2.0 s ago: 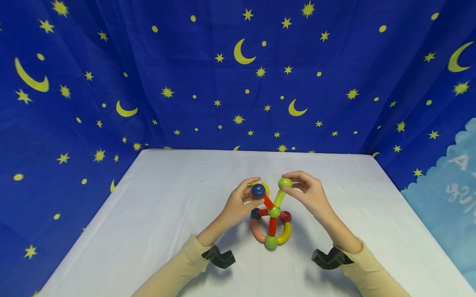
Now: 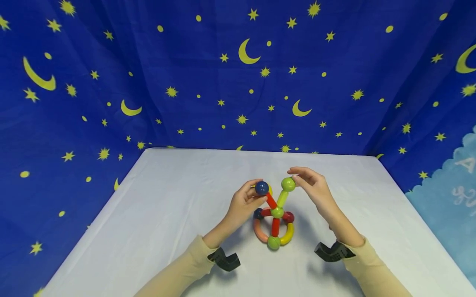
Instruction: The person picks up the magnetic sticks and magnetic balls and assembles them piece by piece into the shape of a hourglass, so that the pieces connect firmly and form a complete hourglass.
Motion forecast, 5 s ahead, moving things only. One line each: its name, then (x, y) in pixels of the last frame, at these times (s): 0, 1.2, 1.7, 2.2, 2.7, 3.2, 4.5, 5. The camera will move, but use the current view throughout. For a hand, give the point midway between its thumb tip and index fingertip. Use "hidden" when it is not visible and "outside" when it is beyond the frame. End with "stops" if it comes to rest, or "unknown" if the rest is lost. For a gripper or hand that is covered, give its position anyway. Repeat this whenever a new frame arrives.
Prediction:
yellow curved magnetic stick: hidden hidden (274, 190) (275, 166) (272, 169) (271, 176) stops
right hand: (290, 174) (267, 192) (277, 190) (278, 168) (274, 170) (273, 174) (287, 182) (288, 178)

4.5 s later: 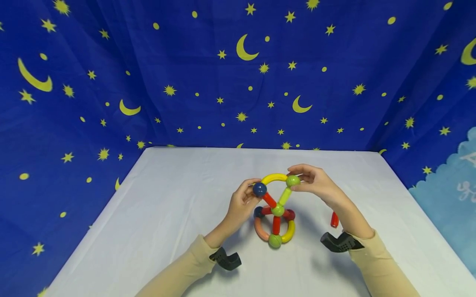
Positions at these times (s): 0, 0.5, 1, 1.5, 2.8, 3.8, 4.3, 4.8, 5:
red straight magnetic stick: (335, 219) (335, 219) (335, 219) (335, 219) (330, 210) (286, 203) (285, 206) stops
right hand: (287, 180) (288, 176) (319, 174) (329, 190) (328, 202) (288, 199) (283, 204) (283, 204) (287, 195)

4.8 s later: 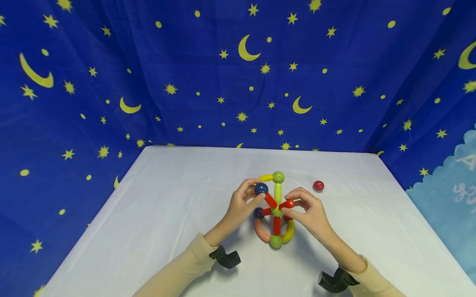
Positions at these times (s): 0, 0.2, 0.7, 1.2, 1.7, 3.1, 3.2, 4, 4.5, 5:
red magnetic ball: (318, 186) (318, 186) (318, 186) (318, 186) (318, 186) (318, 186) (319, 186) (316, 177) (298, 196) (295, 199)
right hand: (283, 203) (288, 195) (290, 183) (286, 188) (288, 188) (317, 181) (316, 183) (312, 175) (293, 194) (291, 195)

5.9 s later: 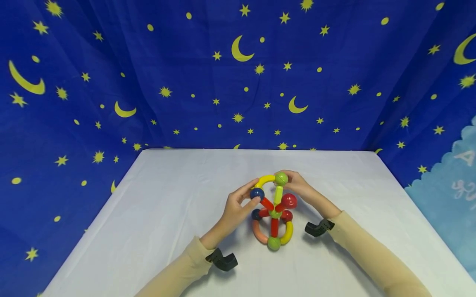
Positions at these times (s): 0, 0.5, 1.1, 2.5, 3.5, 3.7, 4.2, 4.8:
yellow curved magnetic stick: hidden hidden (271, 187) (298, 185) (295, 186) (295, 186) (296, 186) (292, 183)
right hand: (273, 181) (259, 186) (270, 184) (294, 179) (289, 182) (288, 180) (285, 179) (279, 175)

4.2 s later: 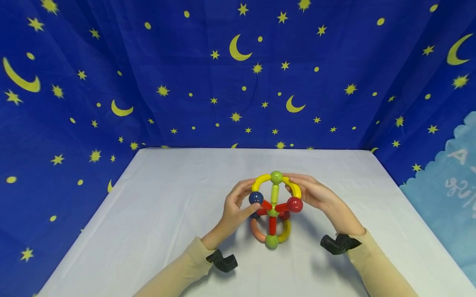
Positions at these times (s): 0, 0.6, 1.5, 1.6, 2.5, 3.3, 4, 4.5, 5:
yellow curved magnetic stick: hidden hidden hidden hidden hidden (285, 182) (322, 197) (301, 224) (289, 218)
right hand: (283, 177) (277, 173) (260, 184) (258, 187) unknown

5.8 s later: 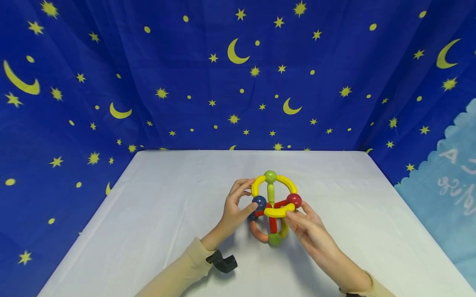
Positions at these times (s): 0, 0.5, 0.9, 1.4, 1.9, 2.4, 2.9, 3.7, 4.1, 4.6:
right hand: (290, 204) (289, 205) (288, 205) (293, 202) (293, 191) stops

